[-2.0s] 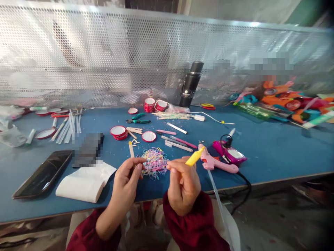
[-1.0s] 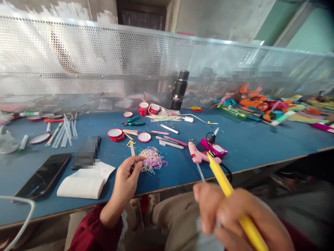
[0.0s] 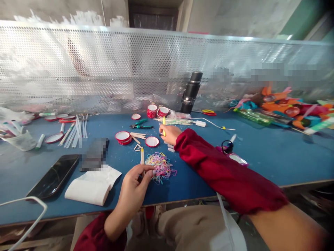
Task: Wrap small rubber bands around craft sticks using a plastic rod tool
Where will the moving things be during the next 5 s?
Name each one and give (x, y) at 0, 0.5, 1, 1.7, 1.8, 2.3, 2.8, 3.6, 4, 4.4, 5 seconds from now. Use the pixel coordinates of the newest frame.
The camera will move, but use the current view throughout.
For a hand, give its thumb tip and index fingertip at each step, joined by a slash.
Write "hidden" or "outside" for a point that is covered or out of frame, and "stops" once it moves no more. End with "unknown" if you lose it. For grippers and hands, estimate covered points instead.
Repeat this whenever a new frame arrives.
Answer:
wooden craft stick with yellow tip: (142, 156) (140, 156) (131, 153) (136, 154) (137, 155) (136, 155) (143, 158) (145, 157) (145, 160) (147, 162) (150, 164)
yellow marker: (164, 126) (168, 160) (174, 172) (167, 177) (168, 179) (187, 174) (182, 133) (182, 137) stops
black marker cap: hidden (158, 172) (143, 166) (148, 168) (148, 170) (162, 155) hidden hidden hidden hidden (172, 133)
light pink marker: (169, 137) (169, 137) (169, 137) (169, 137) (169, 137) (169, 137) (169, 137) (166, 136) (171, 121) (172, 183) (162, 166)
left hand: (152, 170)/(155, 170) (154, 171)/(153, 168) (140, 161)/(142, 164) (146, 166)/(145, 166) (147, 166)/(145, 168) (141, 165)/(149, 161) (153, 170)/(158, 169) (151, 168)/(158, 170) (149, 166)/(144, 166) (150, 167)/(154, 176) (153, 169)/(151, 184)
right hand: (162, 136)/(160, 132) (156, 175)/(157, 170) (180, 174)/(166, 166) (166, 175)/(163, 175) (166, 177)/(163, 178) (184, 176)/(175, 172) (183, 139)/(179, 136) (170, 137)/(171, 138) (180, 130)/(176, 128) (175, 190)/(177, 181) (171, 169)/(168, 163)

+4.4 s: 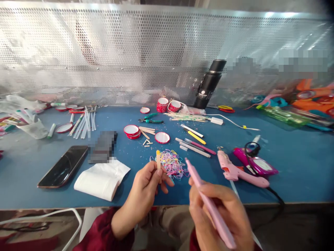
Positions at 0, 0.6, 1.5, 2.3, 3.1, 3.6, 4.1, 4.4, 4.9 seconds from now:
wooden craft stick with yellow tip: (159, 160) (162, 164) (164, 165) (163, 163) (162, 164) stops
light pink marker: (210, 204) (184, 171) (185, 169) (186, 176) (186, 177) (189, 180) (185, 181) (188, 181) (186, 183)
left hand: (162, 167)/(165, 177) (166, 169)/(163, 186) (167, 171)/(168, 185) (167, 172)/(165, 186) (167, 172)/(165, 186) (167, 170)/(164, 185) stops
right hand: (196, 200)/(199, 190) (187, 172)/(184, 165) (186, 171)/(187, 167) (179, 172)/(178, 178) (177, 173)/(177, 179) (178, 173)/(178, 180) (174, 174)/(175, 179) (176, 173)/(176, 180) (173, 174)/(174, 181)

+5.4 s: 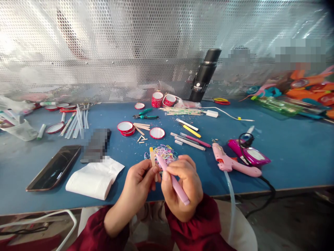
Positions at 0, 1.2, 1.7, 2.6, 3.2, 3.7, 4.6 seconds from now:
right hand: (167, 169)/(167, 170) (164, 168)/(162, 170) (164, 168)/(162, 170) (164, 168)/(160, 171) (164, 167)/(161, 172) (164, 168)/(161, 172) (164, 166)/(162, 169)

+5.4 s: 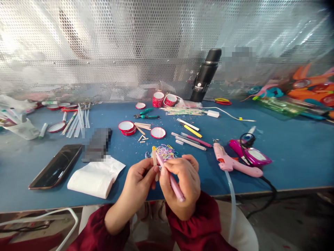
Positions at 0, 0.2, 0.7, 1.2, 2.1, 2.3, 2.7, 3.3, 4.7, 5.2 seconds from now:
light pink marker: (170, 177) (171, 178) (181, 189) outside (290, 150) (280, 143) (263, 132) stops
magenta marker: (199, 141) (199, 141) (199, 141) (199, 141) (199, 141) (199, 141) (199, 141) (199, 141) (194, 139) (190, 138)
translucent marker cap: (185, 135) (185, 135) (185, 135) (185, 135) (185, 135) (185, 135) (185, 135) (185, 135) (185, 135) (178, 133)
left hand: (162, 164)/(162, 171) (163, 164)/(162, 173) (161, 164)/(159, 167) (160, 166)/(160, 167) (161, 166)/(162, 172) (162, 166)/(162, 177) (162, 167)/(162, 178) (161, 167)/(161, 179) (159, 165)/(161, 173) (156, 160)/(159, 168)
right hand: (165, 166)/(163, 169) (166, 166)/(163, 169) (174, 183)/(169, 178) (330, 211)/outside (241, 118)/(240, 122) (209, 121)/(210, 125) (180, 143)/(182, 144) (257, 116)/(259, 115) (197, 137)/(199, 139) (194, 141)/(195, 142)

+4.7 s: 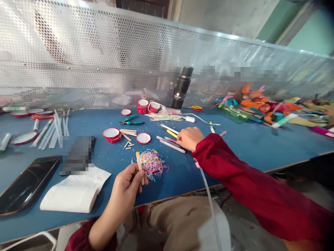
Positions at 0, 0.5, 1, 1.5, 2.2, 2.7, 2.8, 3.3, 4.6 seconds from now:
wooden craft stick with yellow tip: (139, 162) (135, 161) (130, 157) (131, 160) (137, 160) (138, 162) (137, 161) (140, 162) (141, 162)
magenta marker: (175, 142) (171, 142) (152, 164) (149, 162) (218, 165) (169, 192) (164, 192) (156, 181) (156, 180)
translucent marker cap: (168, 139) (161, 137) (139, 161) (151, 156) (167, 149) stops
left hand: (145, 168)/(147, 176) (142, 164)/(145, 172) (136, 162)/(142, 167) (138, 165)/(144, 168) (142, 167)/(146, 176) (144, 168)/(145, 180) stops
right hand: (178, 140)/(179, 142) (175, 144)/(176, 144) (160, 162)/(160, 163) (140, 161)/(142, 168) (225, 165)/(210, 150) (171, 190)/(158, 175) (164, 185)/(154, 174) (152, 172)/(152, 175) (152, 172)/(151, 172)

